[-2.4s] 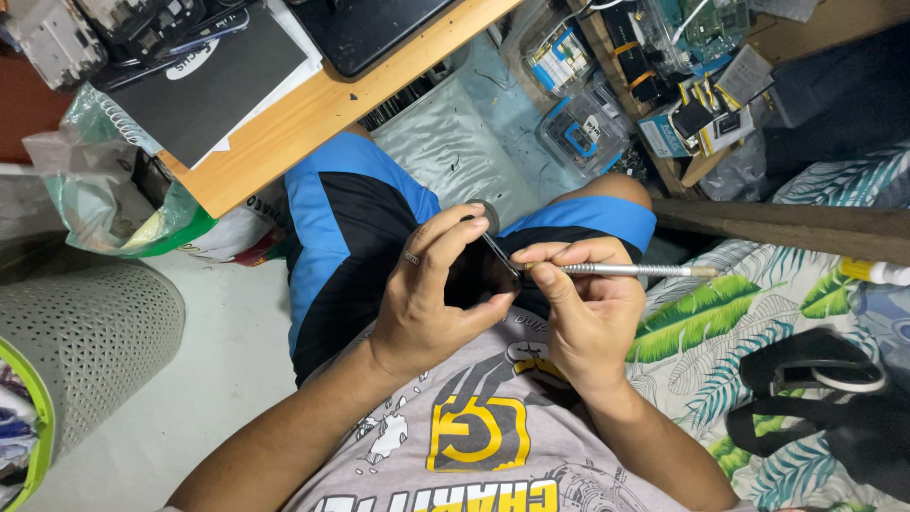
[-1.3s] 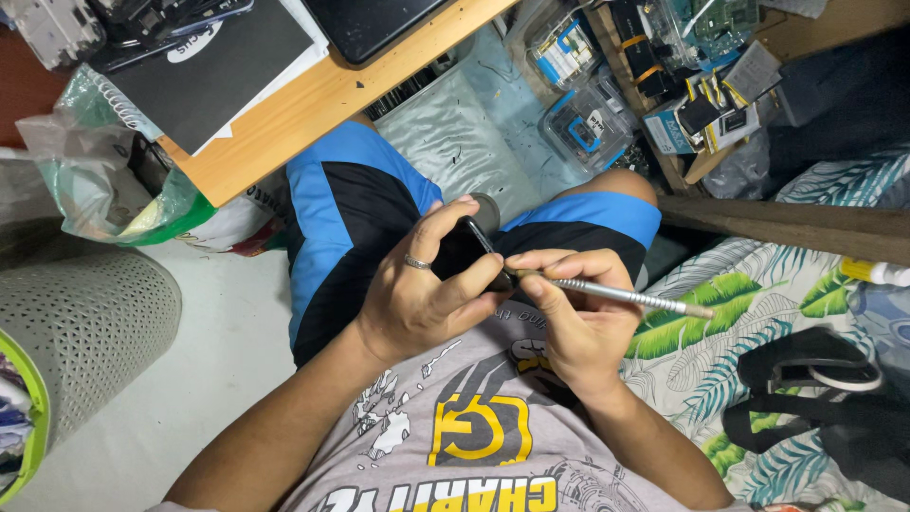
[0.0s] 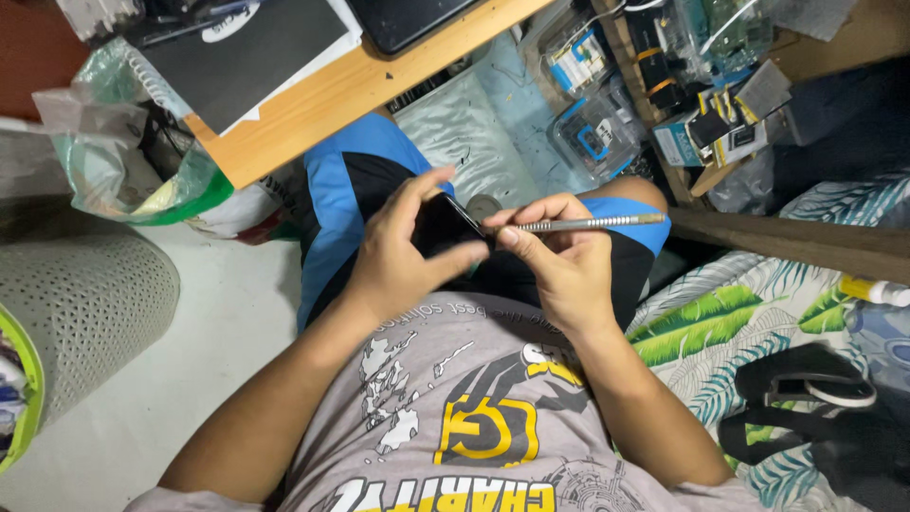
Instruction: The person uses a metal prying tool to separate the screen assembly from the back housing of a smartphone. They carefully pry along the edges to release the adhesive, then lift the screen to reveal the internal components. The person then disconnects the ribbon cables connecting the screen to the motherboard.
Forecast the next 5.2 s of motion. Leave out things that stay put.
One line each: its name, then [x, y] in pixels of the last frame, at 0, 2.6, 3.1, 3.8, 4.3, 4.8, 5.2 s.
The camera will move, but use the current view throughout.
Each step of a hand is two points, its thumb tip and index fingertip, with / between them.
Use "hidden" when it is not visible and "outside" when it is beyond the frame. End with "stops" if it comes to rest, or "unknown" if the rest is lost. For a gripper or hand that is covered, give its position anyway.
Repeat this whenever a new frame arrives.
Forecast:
black smartphone: [449, 228] [435, 253] [437, 253] [437, 254] [440, 257] [438, 262] [453, 266]
ribbed silver craft knife: [579, 223] [559, 279] [562, 281] [562, 283] [562, 284] [570, 294] [577, 315]
flat metal pry tool: hidden hidden hidden outside outside [596, 8] [605, 191]
left hand: [480, 253]/[447, 173] [473, 269]/[449, 238] [473, 269]/[449, 239] [473, 270]/[449, 240] [474, 274]/[450, 243] [478, 276]/[452, 241] [487, 290]/[464, 251]

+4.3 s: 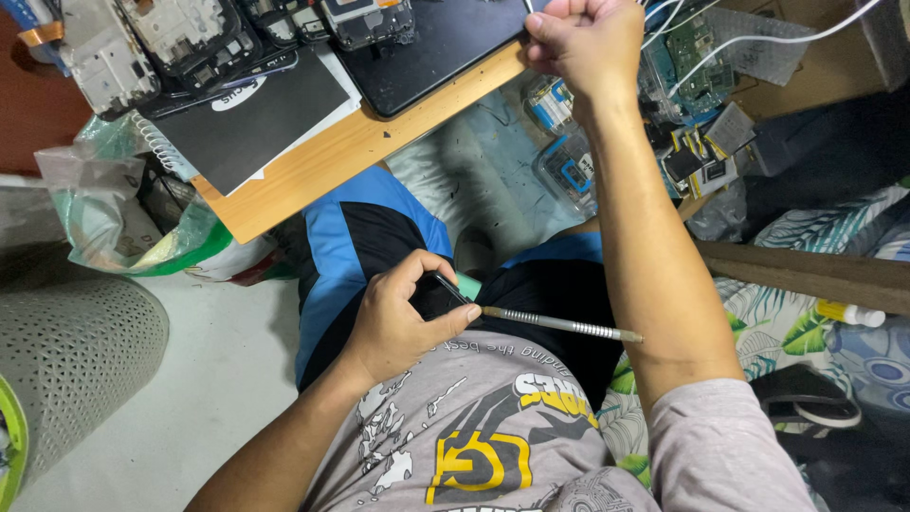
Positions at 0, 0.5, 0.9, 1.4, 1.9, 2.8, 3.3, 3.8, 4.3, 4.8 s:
black smartphone: [439, 297] [438, 302] [452, 306] [461, 323] [467, 326] [471, 326] [472, 328] [474, 338] [478, 343] [480, 345]
ribbed silver craft knife: [557, 323] [566, 333] [573, 354] [567, 413] [563, 428] [574, 439] [563, 430] [546, 448] [543, 453] [544, 458]
flat metal pry tool: [530, 10] [583, 66] [596, 233] [614, 338] [586, 381] [560, 416] [571, 403] [566, 421] [568, 429] [564, 436]
left hand: [473, 313]/[449, 283] [477, 316]/[451, 282] [486, 330]/[463, 291] [487, 357]/[474, 316] [487, 365]/[482, 322] [487, 361]/[485, 323] [486, 364]/[485, 325] [485, 378]/[486, 338] [489, 384]/[492, 345] [489, 387]/[492, 346]
right hand: [533, 16]/[545, 18] [578, 94]/[582, 94] [560, 270]/[565, 255] [575, 330]/[569, 322] [524, 360]/[528, 349] [514, 383]/[513, 364] [508, 373]/[508, 356] [504, 383]/[509, 371] [510, 387]/[517, 374] [509, 388]/[517, 377]

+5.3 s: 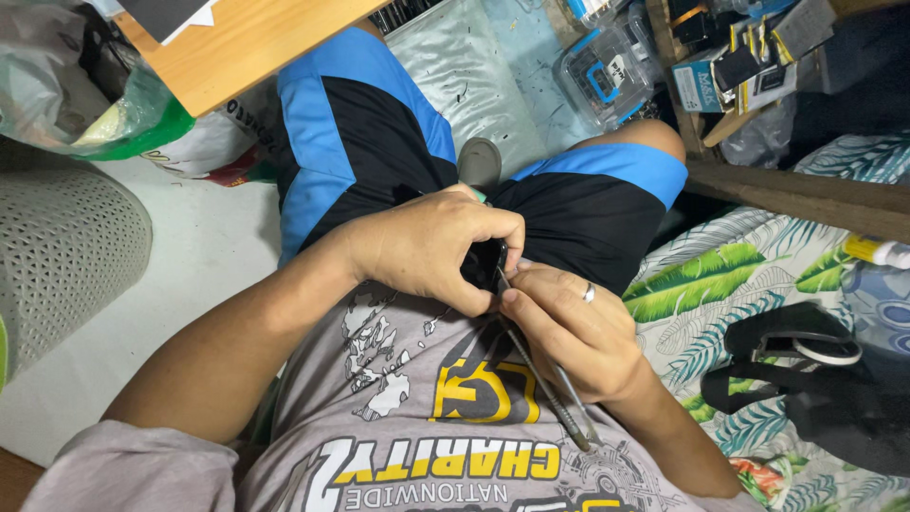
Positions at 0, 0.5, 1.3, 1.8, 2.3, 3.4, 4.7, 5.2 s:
flat metal pry tool: [552, 358] [567, 351] [569, 349] [571, 346] [571, 343] [599, 331] hidden hidden
left hand: [487, 309]/[498, 267] [488, 308]/[503, 266] [489, 312]/[503, 268] [493, 309]/[505, 235] [490, 312]/[498, 249] [490, 316]/[499, 256] [500, 302]/[489, 265] [496, 262]/[481, 248]
right hand: [507, 300]/[515, 287] [519, 298]/[517, 286] [523, 297]/[521, 288] [517, 294]/[524, 286] [512, 297]/[524, 287] [588, 322]/[572, 306] outside unknown

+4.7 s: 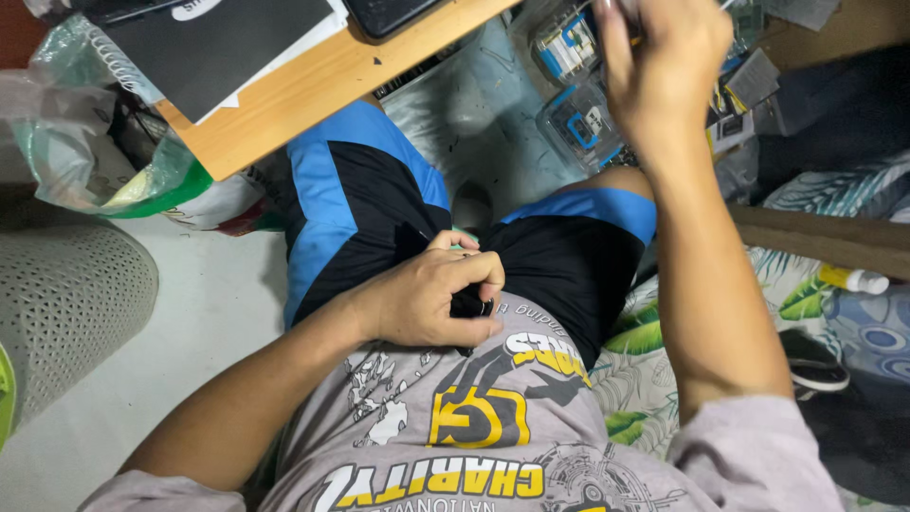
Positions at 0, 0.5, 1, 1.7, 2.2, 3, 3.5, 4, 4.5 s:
black smartphone: [469, 300] [462, 290] [449, 281] [457, 265] [458, 272] [458, 272] [460, 272] [455, 263] [448, 245]
flat metal pry tool: hidden hidden hidden [563, 301] [550, 313] [556, 270] [541, 233] [543, 234] [550, 236]
left hand: [493, 334]/[482, 300] [488, 297]/[473, 285] [471, 246]/[450, 238] [475, 223]/[456, 218] [480, 227]/[458, 224] [480, 227]/[458, 222] [480, 227]/[461, 224] [478, 220]/[458, 215] [467, 196]/[448, 192]

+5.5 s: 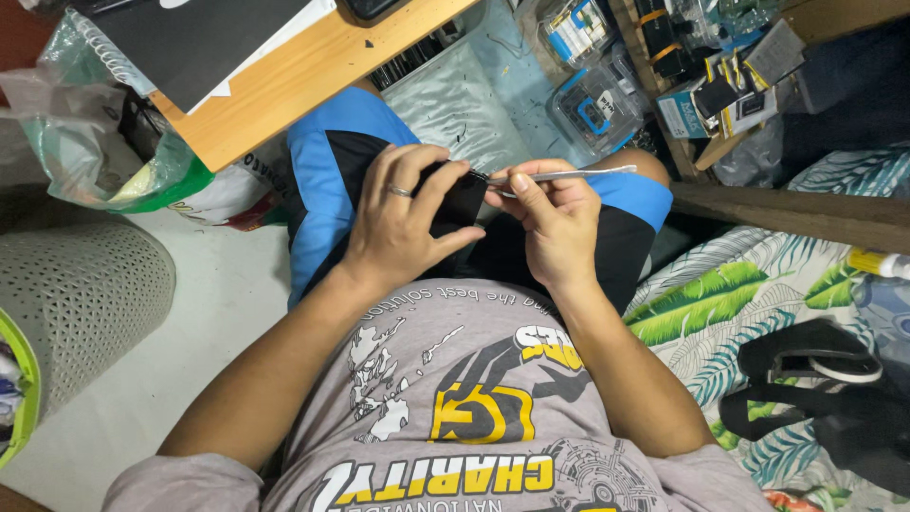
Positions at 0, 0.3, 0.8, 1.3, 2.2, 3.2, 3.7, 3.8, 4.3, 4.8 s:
black smartphone: [455, 202] [458, 202] [452, 200] [445, 197] [441, 205] [441, 215] [435, 217] stops
flat metal pry tool: [562, 175] [559, 179] [545, 176] [537, 203] [539, 205] [529, 229] [524, 221] [525, 218] [514, 236] [517, 228]
left hand: [476, 232]/[460, 167] [475, 224]/[463, 166] [473, 217]/[449, 164] [466, 205]/[440, 159] [455, 213]/[440, 159] [470, 173]/[440, 156] [462, 168]/[434, 154] [461, 168]/[433, 154] [452, 162]/[426, 151] [453, 164]/[430, 152]
right hand: [521, 176]/[514, 172] [519, 178]/[513, 176] [515, 175]/[506, 175] [489, 191]/[489, 187] [496, 191]/[489, 197] [484, 205]/[480, 209] [477, 211]/[472, 218] [479, 210]/[474, 218] [470, 225]/[469, 229] [469, 226]/[465, 231]

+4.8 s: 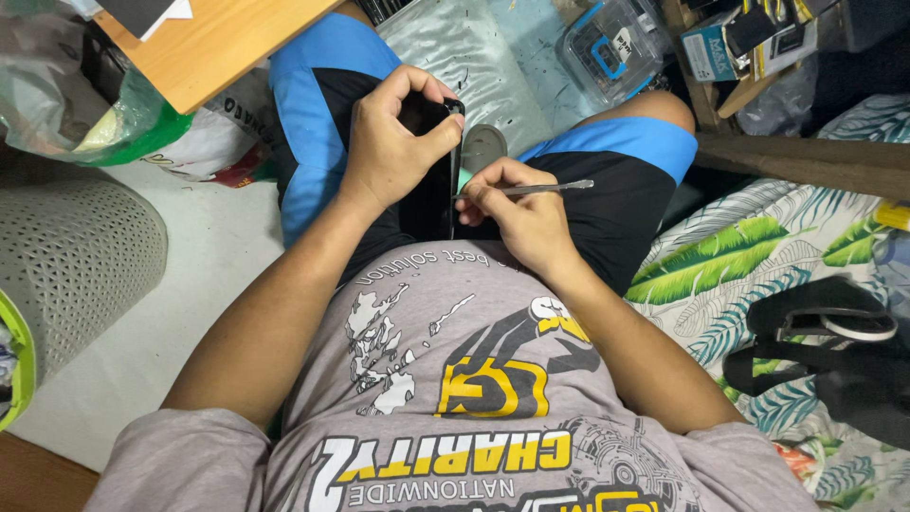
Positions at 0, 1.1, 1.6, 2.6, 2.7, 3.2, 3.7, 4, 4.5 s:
black smartphone: [434, 174] [423, 158] [417, 152] [418, 151] [420, 150] [425, 148] [435, 153] [435, 149] [461, 148]
flat metal pry tool: [526, 189] [519, 182] [513, 194] [517, 195] [519, 184] [525, 172] [499, 130] [507, 126] [526, 144]
left hand: [459, 117]/[433, 104] [428, 89]/[417, 80] [411, 75]/[403, 69] [412, 76]/[410, 70] [412, 73]/[412, 64] [398, 76]/[414, 53] [399, 91]/[423, 42] [366, 81]/[418, 27] [449, 121]/[437, 92]
right hand: [475, 187]/[470, 193] [471, 185]/[466, 194] [462, 193]/[462, 202] [470, 198]/[467, 205] [471, 195]/[469, 202] [487, 181]/[482, 199] [459, 162]/[478, 165] [469, 156]/[480, 155] [486, 152]/[496, 153]

